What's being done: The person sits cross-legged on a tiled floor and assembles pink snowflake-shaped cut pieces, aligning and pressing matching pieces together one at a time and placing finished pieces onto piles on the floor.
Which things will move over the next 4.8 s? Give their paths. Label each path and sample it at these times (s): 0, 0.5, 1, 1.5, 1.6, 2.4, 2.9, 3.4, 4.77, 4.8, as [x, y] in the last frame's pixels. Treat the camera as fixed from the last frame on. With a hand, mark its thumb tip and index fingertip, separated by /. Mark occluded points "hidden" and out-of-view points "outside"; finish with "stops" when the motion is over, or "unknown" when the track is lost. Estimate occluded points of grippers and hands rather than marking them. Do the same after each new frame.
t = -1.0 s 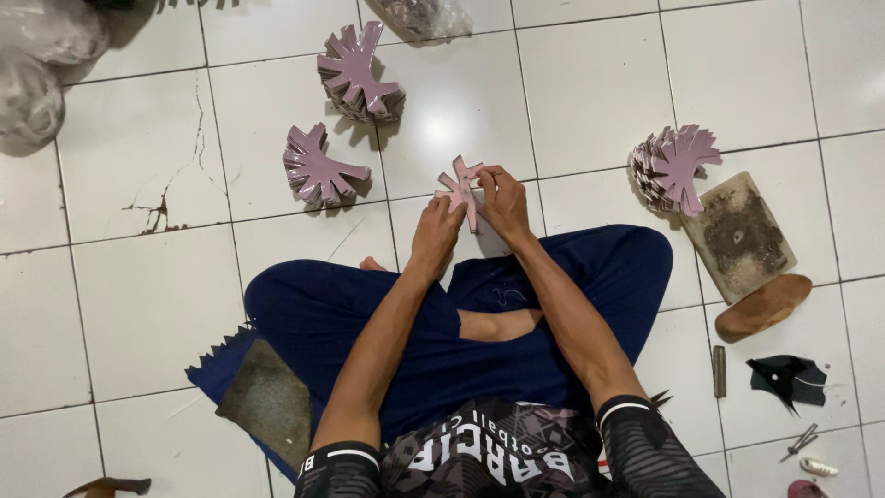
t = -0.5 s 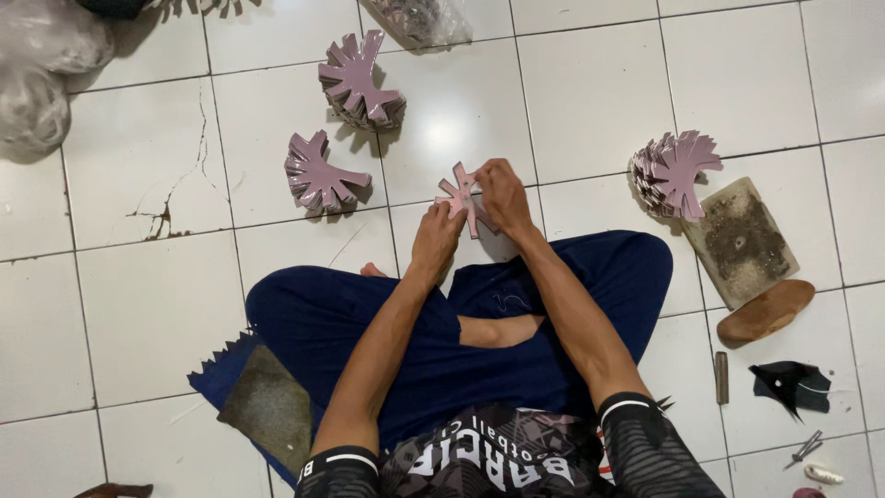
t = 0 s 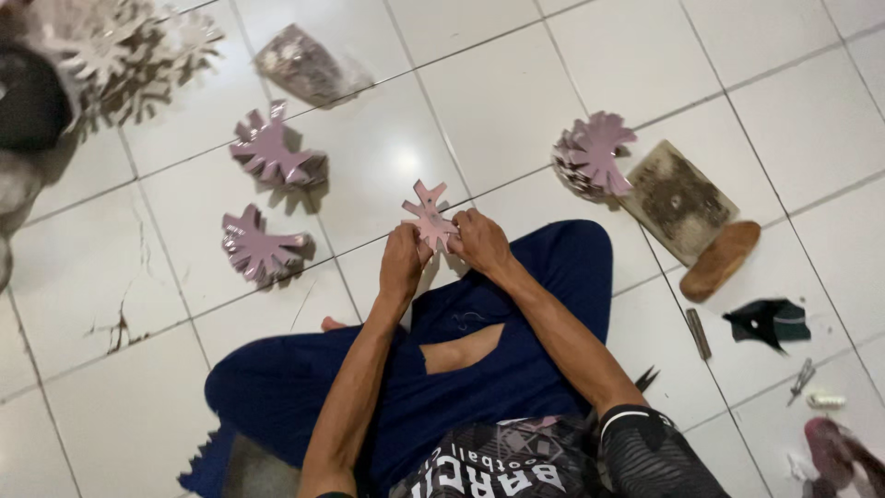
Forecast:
light pink branched template: [430, 219] [629, 139] [643, 140] [538, 136] [481, 169] [449, 211] [410, 229] [402, 249] stops
glossy mauve snowflake-shaped piece: [256, 245] [256, 245] [256, 245] [256, 245] [279, 231] [328, 242] [407, 261] hidden hidden hidden
left hand: [429, 241]/[420, 232] [598, 178]/[601, 144] [592, 192]/[596, 160] [344, 247]/[338, 242] [290, 263]/[280, 259] [313, 282]/[299, 278] [392, 282]/[371, 259] [391, 272]/[383, 262] [398, 276]/[394, 263] [398, 275]/[394, 262]
right hand: [453, 237]/[458, 224] [638, 163]/[648, 157] [651, 162]/[658, 158] [535, 174]/[537, 169] [481, 205]/[483, 200] [458, 241]/[463, 232] [428, 252]/[435, 239] [425, 265]/[421, 248] [430, 267]/[427, 255] [430, 267]/[426, 254]

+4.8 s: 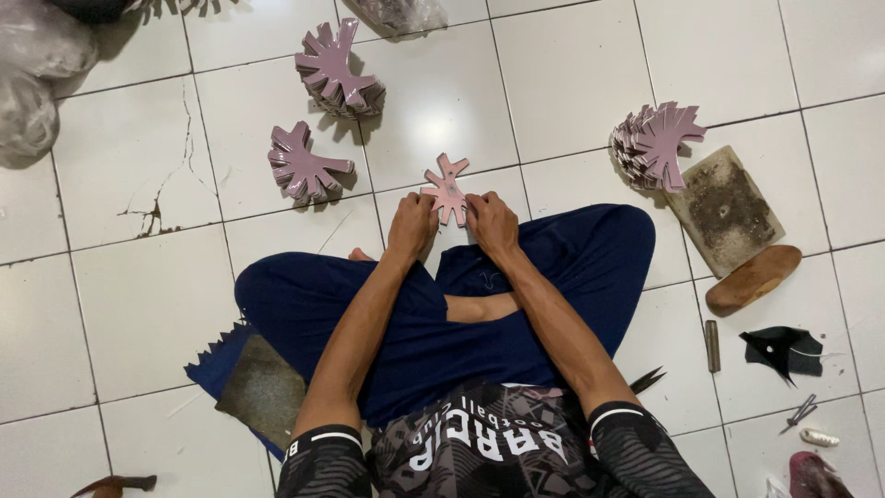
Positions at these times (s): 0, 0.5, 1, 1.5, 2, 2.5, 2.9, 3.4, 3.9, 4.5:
light pink branched template: [447, 190] [446, 192] [448, 192] [449, 190] [450, 186] [445, 180] [443, 176] [445, 175] [578, 128] [726, 99]
glossy mauve snowflake-shaped piece: hidden hidden hidden hidden hidden hidden hidden hidden [574, 136] [671, 134]
thin marking tool: hidden hidden hidden hidden [481, 190] [458, 182] [455, 164] hidden hidden [736, 139]
left hand: [435, 211]/[433, 198] [435, 210]/[432, 199] [435, 212]/[435, 201] [436, 211]/[436, 201] [438, 216]/[446, 197] [433, 212]/[442, 195] [434, 208]/[438, 194] [436, 208]/[441, 189] [457, 202]/[455, 185] [467, 203]/[468, 193]
right hand: [468, 209]/[467, 195] [466, 208]/[468, 198] [468, 212]/[469, 199] [468, 209]/[469, 198] [480, 178]/[477, 182] [458, 175]/[455, 174] [455, 161]/[453, 158] [463, 165]/[463, 163] [591, 160]/[602, 158] [717, 136]/[707, 136]

